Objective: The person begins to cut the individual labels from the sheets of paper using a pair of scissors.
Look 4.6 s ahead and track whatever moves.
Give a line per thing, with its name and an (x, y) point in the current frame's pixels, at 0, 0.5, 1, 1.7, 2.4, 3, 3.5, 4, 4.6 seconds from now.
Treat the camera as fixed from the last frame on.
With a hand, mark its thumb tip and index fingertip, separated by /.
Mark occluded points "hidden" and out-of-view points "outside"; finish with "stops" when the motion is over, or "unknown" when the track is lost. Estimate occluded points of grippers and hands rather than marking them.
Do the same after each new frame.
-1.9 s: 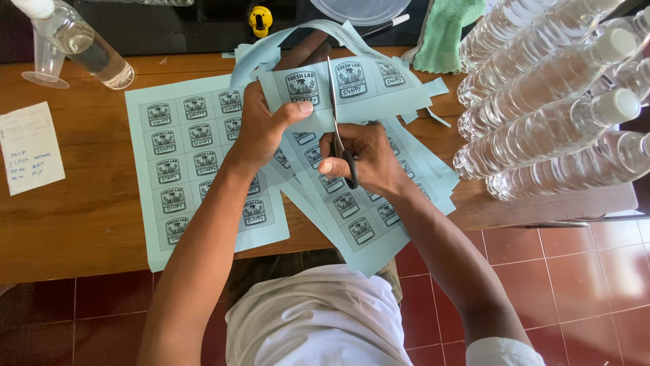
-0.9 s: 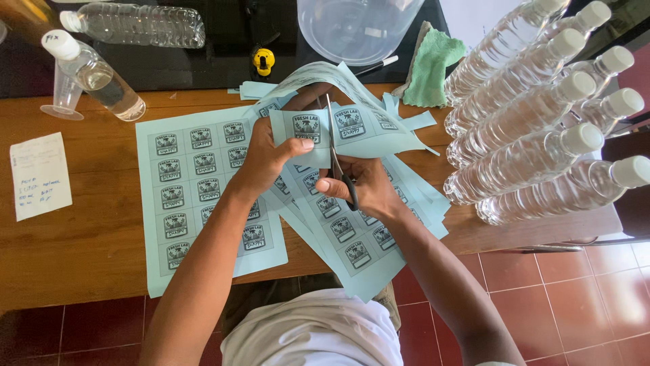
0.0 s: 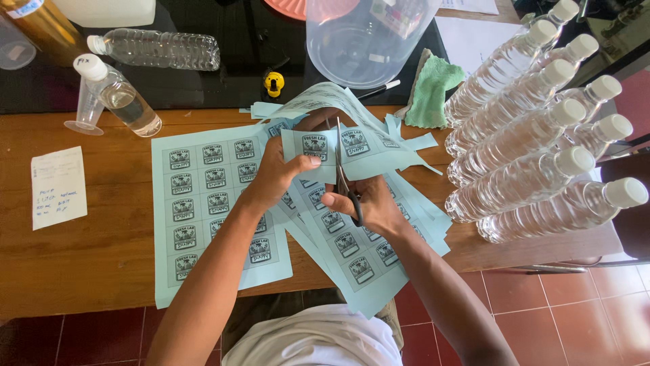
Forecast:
black-handled scissors: (340, 178) (337, 178) (341, 175) (343, 179) (351, 164) (352, 162) (356, 162) (376, 156) (336, 181)
light blue label sheet, partly cut: (333, 100) (324, 100) (325, 101) (333, 105) (342, 104) (336, 98) (353, 139) stops
single small blue label: hidden hidden hidden hidden (317, 147) (304, 141) (293, 124) (289, 107) (315, 130)
left hand: (323, 155)/(329, 135) (325, 155)/(329, 142) (320, 158)/(320, 145) (333, 157)/(333, 142) (326, 157)/(326, 147) (314, 140)/(315, 139) (295, 120)/(296, 123) (298, 118)/(293, 113) (328, 139)/(322, 142)
right hand: (323, 193)/(325, 189) (313, 197)/(328, 195) (308, 183)/(328, 188) (322, 191)/(322, 179) (327, 176)/(338, 194) (336, 174)/(339, 180) (333, 183)/(339, 178) (362, 182)/(342, 171) (317, 205)/(319, 186)

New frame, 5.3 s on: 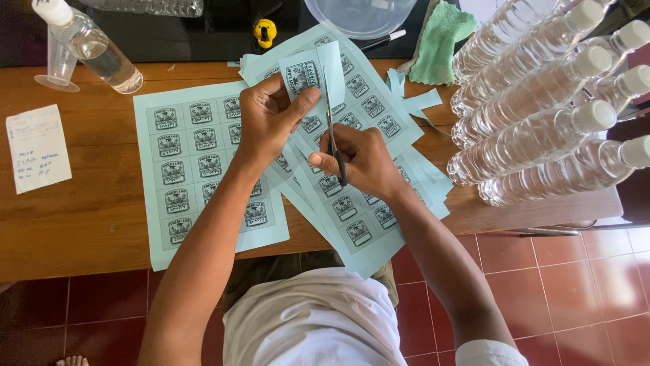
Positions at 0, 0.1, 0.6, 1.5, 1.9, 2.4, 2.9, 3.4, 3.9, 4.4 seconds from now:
black-handled scissors: (332, 135) (332, 133) (330, 136) (334, 131) (336, 129) (335, 131) (334, 134) (335, 131) (346, 124) (381, 103)
single small blue label: (304, 79) (302, 78) (297, 82) (309, 91) (310, 89) (306, 90) (304, 97) (310, 102) (307, 96) (327, 118)
left hand: (318, 90)/(309, 103) (318, 90)/(310, 104) (318, 94)/(304, 111) (322, 106)/(311, 119) (321, 98)/(314, 115) (319, 95)/(310, 111) (314, 100)/(306, 114) (319, 107)/(314, 118) (318, 95)/(294, 127) (341, 123)/(339, 119)
right hand: (308, 159)/(318, 153) (309, 158)/(320, 153) (308, 166)/(321, 155) (312, 151)/(322, 151) (314, 147)/(323, 150) (313, 147)/(324, 151) (312, 159)/(323, 155) (314, 150)/(323, 151) (319, 137)/(325, 136) (347, 114)/(360, 102)

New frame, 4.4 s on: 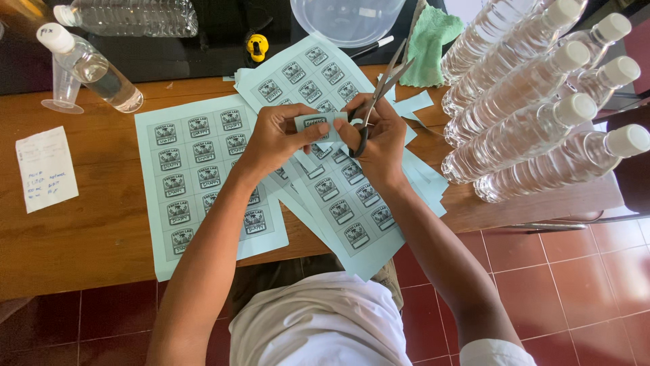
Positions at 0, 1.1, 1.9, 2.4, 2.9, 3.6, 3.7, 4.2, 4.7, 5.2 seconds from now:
black-handled scissors: (370, 108) (324, 146) (324, 146) (323, 139) (323, 138) (356, 108) (361, 109) (354, 111) (329, 113) (332, 112)
single small blue label: (318, 125) (293, 105) (293, 105) (290, 103) (289, 103) (259, 85) (259, 79) (250, 127) (278, 142) (275, 139)
left hand: (331, 129)/(329, 126) (308, 104)/(288, 123) (307, 104)/(278, 125) (305, 102)/(277, 125) (304, 102)/(264, 125) (261, 73)/(262, 94) (259, 69)/(261, 90) (251, 122)/(245, 111) (289, 143)/(290, 145) (285, 133)/(287, 134)
right hand: (337, 120)/(349, 108) (300, 161)/(320, 162) (302, 160)/(319, 161) (301, 158)/(324, 162) (302, 156)/(324, 161) (323, 125)/(350, 125) (326, 128)/(358, 118) (327, 142)/(354, 109) (326, 136)/(332, 117) (313, 140)/(334, 113)

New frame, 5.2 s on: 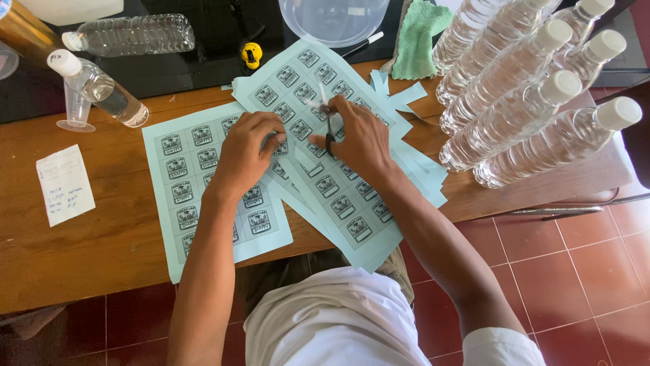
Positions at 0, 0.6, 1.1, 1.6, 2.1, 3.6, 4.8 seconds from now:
black-handled scissors: (327, 110) (326, 112) (325, 108) (410, 70) (388, 82) (524, 84) (366, 54)
light blue label sheet, partly cut: (310, 100) (310, 100) (310, 100) (310, 100) (310, 100) (382, 101) (224, 53)
single small blue label: (274, 140) (275, 149) (274, 148) (350, 91) (317, 80) (257, 89) hidden
left hand: (283, 133)/(285, 135) (286, 143)/(285, 145) (288, 143)/(286, 145) (363, 84)/(363, 87) (331, 65)/(328, 68) (269, 93)/(259, 79) (217, 80)/(233, 66)
right hand: (311, 138)/(330, 110) (313, 139)/(331, 114) (328, 128)/(334, 114) (402, 92)/(413, 75) (364, 110)/(387, 90) (435, 76)/(475, 74) (332, 77)/(351, 74)

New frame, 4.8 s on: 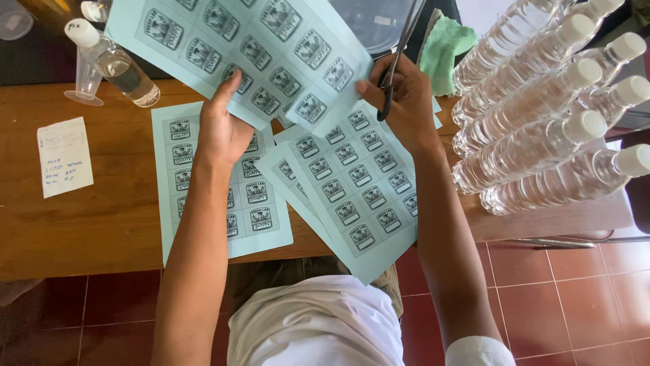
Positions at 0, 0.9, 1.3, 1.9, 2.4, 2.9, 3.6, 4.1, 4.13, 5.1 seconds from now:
black-handled scissors: (393, 66) (356, 160) (350, 154) (345, 147) (343, 139) (343, 125) (325, 140) stops
light blue label sheet, partly cut: (249, 46) (243, 54) (251, 51) (261, 57) (258, 58) (257, 56) (267, 61) (267, 66) stops
left hand: (238, 72)/(254, 59) (226, 70)/(236, 60) (216, 66)/(209, 61) (225, 70)/(221, 62) (219, 70)/(210, 62) (185, 76)/(206, 63) (284, 103)/(270, 67) (293, 119)/(288, 112) (293, 118)/(287, 110) (292, 108)/(291, 96)
right hand: (355, 84)/(374, 84) (337, 191)/(347, 169) (350, 195)/(350, 173) (329, 177)/(343, 161) (328, 165)/(342, 156) (326, 151)/(348, 148) (310, 173)/(329, 166) (313, 173)/(320, 169) (313, 174)/(320, 169) (306, 175)/(315, 169)

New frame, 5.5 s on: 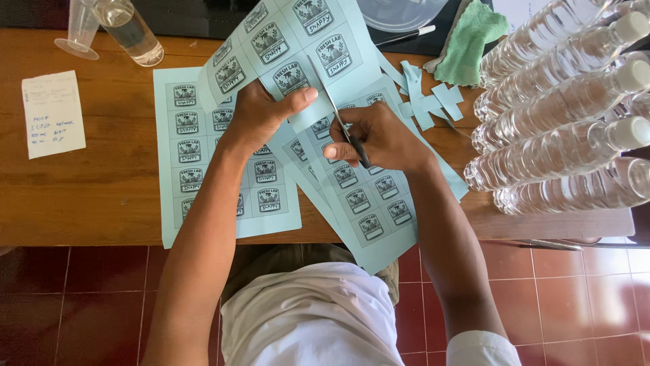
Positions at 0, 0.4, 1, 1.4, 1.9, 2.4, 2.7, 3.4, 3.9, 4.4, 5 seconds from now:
light blue label sheet, partly cut: (287, 36) (286, 37) (287, 48) (287, 46) (289, 53) (289, 51) (290, 53) (286, 57) stops
left hand: (313, 83)/(310, 65) (313, 85)/(312, 79) (322, 90)/(323, 79) (322, 92)/(325, 84) (324, 100)/(323, 99) (332, 81)/(316, 106) (332, 84)/(317, 104) (325, 89)/(314, 95) (324, 94)/(316, 90) (324, 99)/(319, 84) (323, 106)/(323, 80)
right hand: (325, 158)/(334, 150) (321, 158)/(336, 153) (327, 155)/(335, 151) (323, 148)/(325, 130) (315, 153)/(318, 137) (321, 143)/(318, 120) (318, 147)/(323, 140) (324, 148)/(332, 150) (311, 156)/(322, 148) (305, 151)/(315, 142) (317, 150)/(327, 146)

